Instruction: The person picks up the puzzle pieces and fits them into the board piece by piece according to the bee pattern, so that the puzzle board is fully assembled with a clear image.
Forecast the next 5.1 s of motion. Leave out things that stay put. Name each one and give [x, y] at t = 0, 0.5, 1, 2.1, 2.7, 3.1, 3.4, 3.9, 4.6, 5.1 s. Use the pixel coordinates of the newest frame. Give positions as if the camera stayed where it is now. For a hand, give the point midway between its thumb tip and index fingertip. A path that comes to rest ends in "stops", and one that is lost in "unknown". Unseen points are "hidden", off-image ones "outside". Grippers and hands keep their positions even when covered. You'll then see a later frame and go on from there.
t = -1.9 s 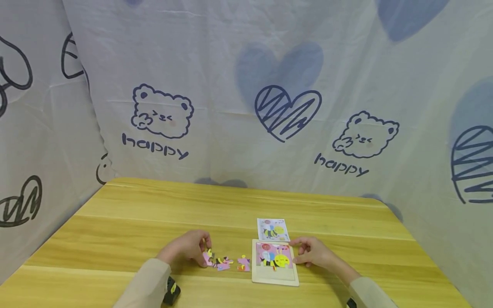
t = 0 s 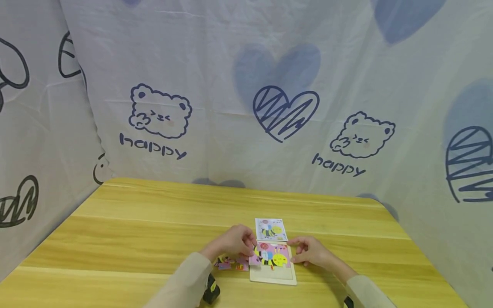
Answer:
pink puzzle piece with striped bee tail: [255, 259] [259, 267] [261, 269] [262, 271] stops
left hand: [252, 246] [257, 252] [258, 254] [258, 258] [257, 262] [257, 264] [257, 264] stops

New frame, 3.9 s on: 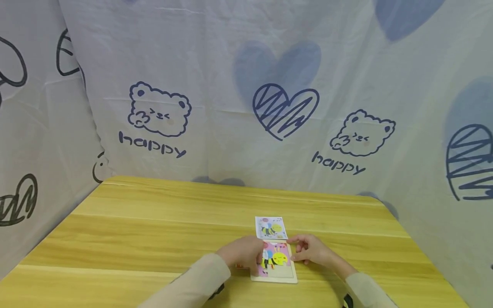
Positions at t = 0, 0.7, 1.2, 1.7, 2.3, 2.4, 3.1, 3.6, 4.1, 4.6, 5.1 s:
left hand: [256, 263] [259, 264] [258, 266] [260, 263] [257, 262] [258, 262] [252, 247] [239, 242] [227, 245] [222, 256] [222, 259]

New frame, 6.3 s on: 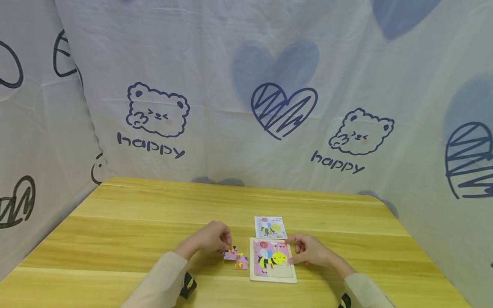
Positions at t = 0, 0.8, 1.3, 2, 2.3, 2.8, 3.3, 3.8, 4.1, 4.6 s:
pink puzzle piece with bee belly and legs: [231, 254] [254, 256] [265, 264] [272, 269] stops
left hand: [227, 242] [249, 245] [259, 250] [266, 257] [266, 258] [266, 262] stops

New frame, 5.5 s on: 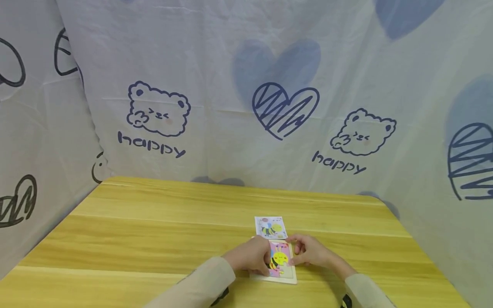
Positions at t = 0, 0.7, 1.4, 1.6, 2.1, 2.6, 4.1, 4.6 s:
pink puzzle piece with orange honey pot: [243, 265] [243, 265] [243, 265] [243, 265] [243, 262] [243, 262] [258, 250] [271, 254]
left hand: [266, 265] [265, 265] [249, 251] [245, 252] [242, 253] [241, 255] [257, 238] [271, 243]

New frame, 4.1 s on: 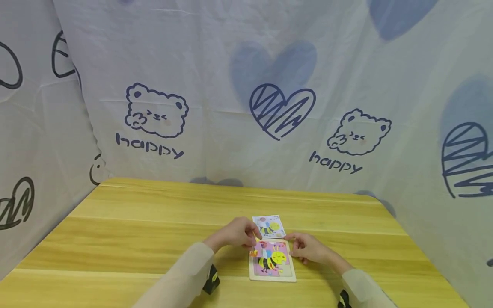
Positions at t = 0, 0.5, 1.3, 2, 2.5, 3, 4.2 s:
pink puzzle piece with orange honey pot: [257, 250] [270, 253] [283, 269] [284, 270] [284, 270] [284, 271] hidden
left hand: [255, 238] [269, 242] [280, 256] [280, 257] [277, 262] [279, 264] unknown

